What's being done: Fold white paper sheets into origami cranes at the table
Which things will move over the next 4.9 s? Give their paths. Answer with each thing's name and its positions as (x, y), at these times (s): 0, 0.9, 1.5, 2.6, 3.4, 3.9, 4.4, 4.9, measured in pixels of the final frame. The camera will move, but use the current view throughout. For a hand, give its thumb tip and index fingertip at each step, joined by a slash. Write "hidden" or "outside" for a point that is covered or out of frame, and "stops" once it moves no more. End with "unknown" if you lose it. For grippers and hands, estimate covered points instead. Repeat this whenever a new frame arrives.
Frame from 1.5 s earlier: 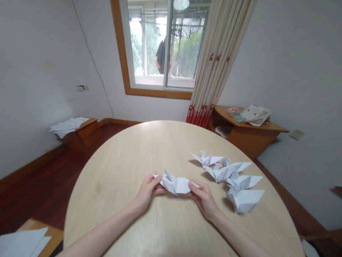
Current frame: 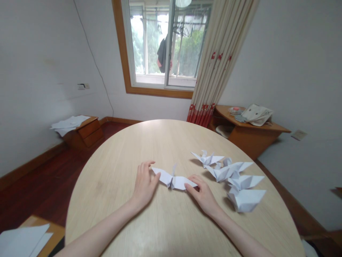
white origami crane (paper sheet): (173, 181) (170, 182) (173, 191) (175, 191) (175, 194) (176, 197) (177, 199) (174, 190)
left hand: (157, 172)/(155, 164) (165, 176)/(167, 179) (168, 182)/(172, 186) (169, 185)/(173, 185) (170, 187)/(174, 190) (165, 186)/(174, 186) (166, 183)/(173, 181) (162, 176)/(166, 175)
right hand: (185, 182)/(186, 188) (188, 185)/(188, 205) (189, 192)/(182, 181) (186, 190)/(181, 188) (184, 190)/(181, 192) (186, 192)/(185, 199) (187, 190)/(179, 185) (182, 195)/(179, 192)

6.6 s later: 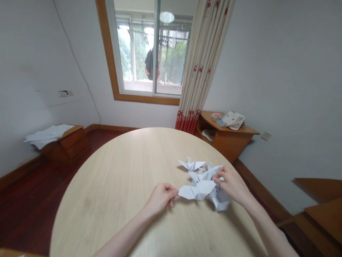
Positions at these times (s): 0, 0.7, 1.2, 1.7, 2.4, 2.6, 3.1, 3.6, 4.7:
left hand: (181, 190)/(177, 196) (182, 189)/(179, 191) (163, 189)/(163, 174) (146, 256)/(150, 227) (149, 252)/(152, 223) unknown
right hand: (214, 178)/(215, 182) (209, 177)/(211, 181) (216, 189)/(212, 187) (178, 254)/(176, 226) (173, 254)/(172, 224) (173, 253)/(172, 223) (173, 253)/(172, 223) (205, 216)/(201, 213) unknown

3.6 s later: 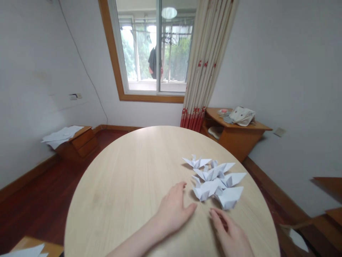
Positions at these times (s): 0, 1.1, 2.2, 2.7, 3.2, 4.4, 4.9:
white origami crane (paper sheet): (206, 190) hidden (197, 222) (181, 223) (171, 236) (187, 237) (176, 240)

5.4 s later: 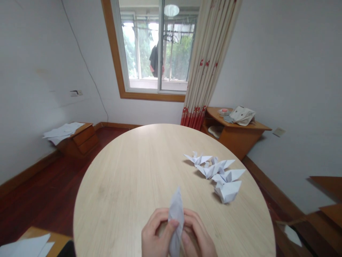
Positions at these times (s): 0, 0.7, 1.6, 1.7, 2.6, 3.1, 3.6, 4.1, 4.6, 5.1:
white origami crane (paper sheet): (176, 221) (184, 223) (190, 235) (187, 233) (186, 235) (181, 223) (176, 226) (183, 229) (181, 232) (177, 238)
left hand: (175, 218)/(177, 224) (176, 227)/(175, 240) (185, 251)/outside (182, 252)/outside (178, 239)/(181, 241) (177, 256)/(183, 248) unknown
right hand: (185, 230)/(175, 226) (182, 229)/(179, 235) unknown

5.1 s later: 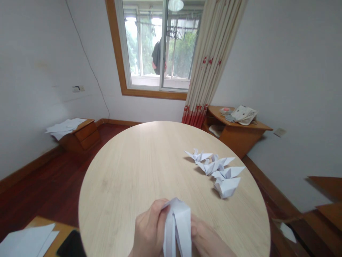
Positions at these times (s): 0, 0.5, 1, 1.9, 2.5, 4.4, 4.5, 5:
white origami crane (paper sheet): (178, 226) (184, 224) (187, 226) (152, 202) (139, 196) (131, 170) stops
white origami crane: (227, 187) (227, 187) (227, 187) (227, 187) (227, 187) (181, 215) stops
left hand: (163, 209)/(170, 208) (163, 211)/(172, 201) (163, 207)/(172, 198) (137, 198)/(145, 208) (143, 190)/(144, 181) (171, 203)/(175, 208) (179, 211)/(182, 212) (181, 219)/(183, 208)

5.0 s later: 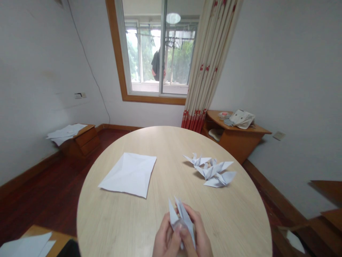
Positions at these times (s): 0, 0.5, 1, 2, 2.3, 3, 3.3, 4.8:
white origami crane: (181, 218) (183, 226) (179, 233) (171, 218) (168, 212) (183, 217) (182, 215) (177, 218)
left hand: (179, 224)/(182, 213) (176, 222)/(176, 221) (174, 218)/(179, 230) (153, 210)/(153, 211) (153, 211)/(151, 212) (158, 210)/(149, 197) (175, 226)/(177, 202) (174, 227)/(178, 224)
right hand: (182, 225)/(178, 206) (184, 227)/(181, 215) (189, 237)/(183, 232) (195, 217)/(193, 223) (188, 214)/(194, 212) (186, 211)/(176, 203) (182, 216)/(175, 205) (177, 220)/(183, 203)

